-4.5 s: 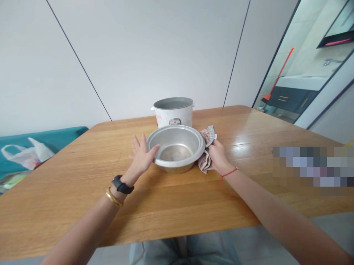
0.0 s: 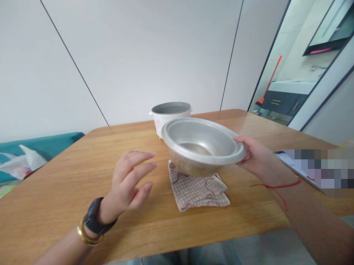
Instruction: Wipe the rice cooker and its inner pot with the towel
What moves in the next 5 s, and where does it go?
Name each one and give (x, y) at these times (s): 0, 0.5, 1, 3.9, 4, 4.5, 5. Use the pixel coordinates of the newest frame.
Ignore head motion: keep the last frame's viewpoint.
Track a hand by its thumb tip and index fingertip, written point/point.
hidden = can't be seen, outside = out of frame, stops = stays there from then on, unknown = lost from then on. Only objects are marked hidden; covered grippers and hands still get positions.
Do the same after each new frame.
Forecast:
white rice cooker: (170, 114) (170, 114) (170, 119) (158, 137) (156, 141) (140, 142) (141, 143)
checkered towel: (197, 188) (197, 188) (197, 188) (160, 113) (159, 104) (186, 113) (167, 126)
left hand: (152, 182)/(159, 166) (155, 130)/(156, 133) (162, 112)/(158, 110) (149, 124)/(148, 117) (151, 128)/(148, 117) (147, 135)/(145, 118) (148, 136)/(146, 120)

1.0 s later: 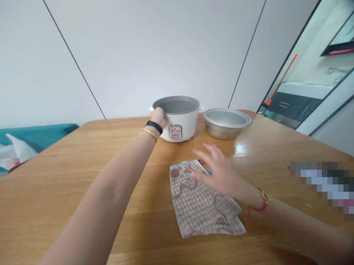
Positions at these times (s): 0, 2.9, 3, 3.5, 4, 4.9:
checkered towel: (202, 200) (164, 111) (164, 99) (197, 112) (171, 126) (199, 139)
left hand: (165, 107)/(161, 106) (150, 125)/(148, 114) (152, 130)/(148, 115) (146, 138)/(145, 116) (147, 140)/(145, 119) (148, 136)/(143, 107)
right hand: (195, 171)/(196, 151) (150, 132)/(149, 111) (154, 125)/(151, 100) (191, 133)/(191, 106) (167, 136)/(157, 126) (210, 154)/(194, 144)

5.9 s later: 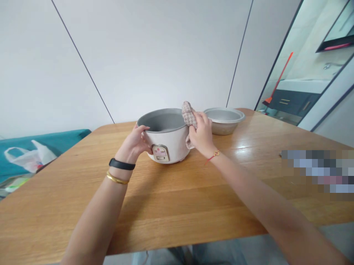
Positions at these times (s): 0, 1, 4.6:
white rice cooker: (165, 137) (170, 134) (170, 110)
checkered towel: (190, 121) (200, 143) (203, 118)
left hand: (151, 128)/(145, 127) (151, 114)/(148, 113) (131, 113)/(143, 111)
right hand: (193, 126)/(190, 113) (199, 142)/(196, 136) (205, 108)/(195, 107)

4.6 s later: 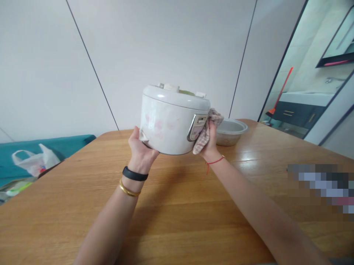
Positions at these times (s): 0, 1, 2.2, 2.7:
white rice cooker: (174, 120) (184, 157) (169, 146) (173, 143)
checkered towel: (207, 130) (217, 123) hidden (200, 147)
left hand: (138, 123)/(149, 121) (159, 128)/(144, 146) (201, 143)/(198, 137) (202, 106)/(198, 100)

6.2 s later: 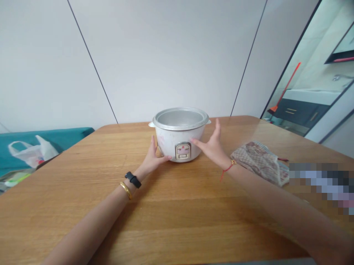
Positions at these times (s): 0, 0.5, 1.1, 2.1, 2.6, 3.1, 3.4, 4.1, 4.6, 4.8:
metal inner pot: (181, 119) (220, 111) (234, 104) (250, 104) stops
white rice cooker: (180, 138) (219, 129) (231, 121) (246, 118) stops
checkered towel: (261, 163) (261, 163) (261, 163) (261, 163) (258, 159) (256, 152) (255, 148) stops
left hand: (172, 157)/(152, 136) (203, 149)/(199, 133) (154, 172)/(152, 162) (155, 173)/(152, 162) (154, 173)/(153, 161) (154, 172)/(153, 161) (154, 171)/(153, 163) (142, 160)/(140, 154) (143, 161)/(138, 152) (143, 161)/(138, 151)
right hand: (191, 140)/(219, 119) (204, 139)/(205, 119) (215, 119)/(220, 106) (232, 139)/(234, 136) (247, 142)/(258, 141) unknown

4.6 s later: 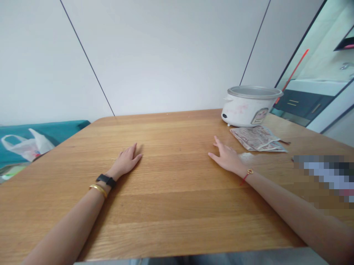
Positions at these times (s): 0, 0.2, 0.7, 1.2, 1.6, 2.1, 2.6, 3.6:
right hand: (210, 153)/(215, 137) (211, 153)/(212, 141) (213, 151)/(214, 141) (213, 152)/(212, 146) (213, 152)/(212, 145) (213, 152)/(212, 145) (213, 152)/(213, 142) (213, 152)/(215, 140)

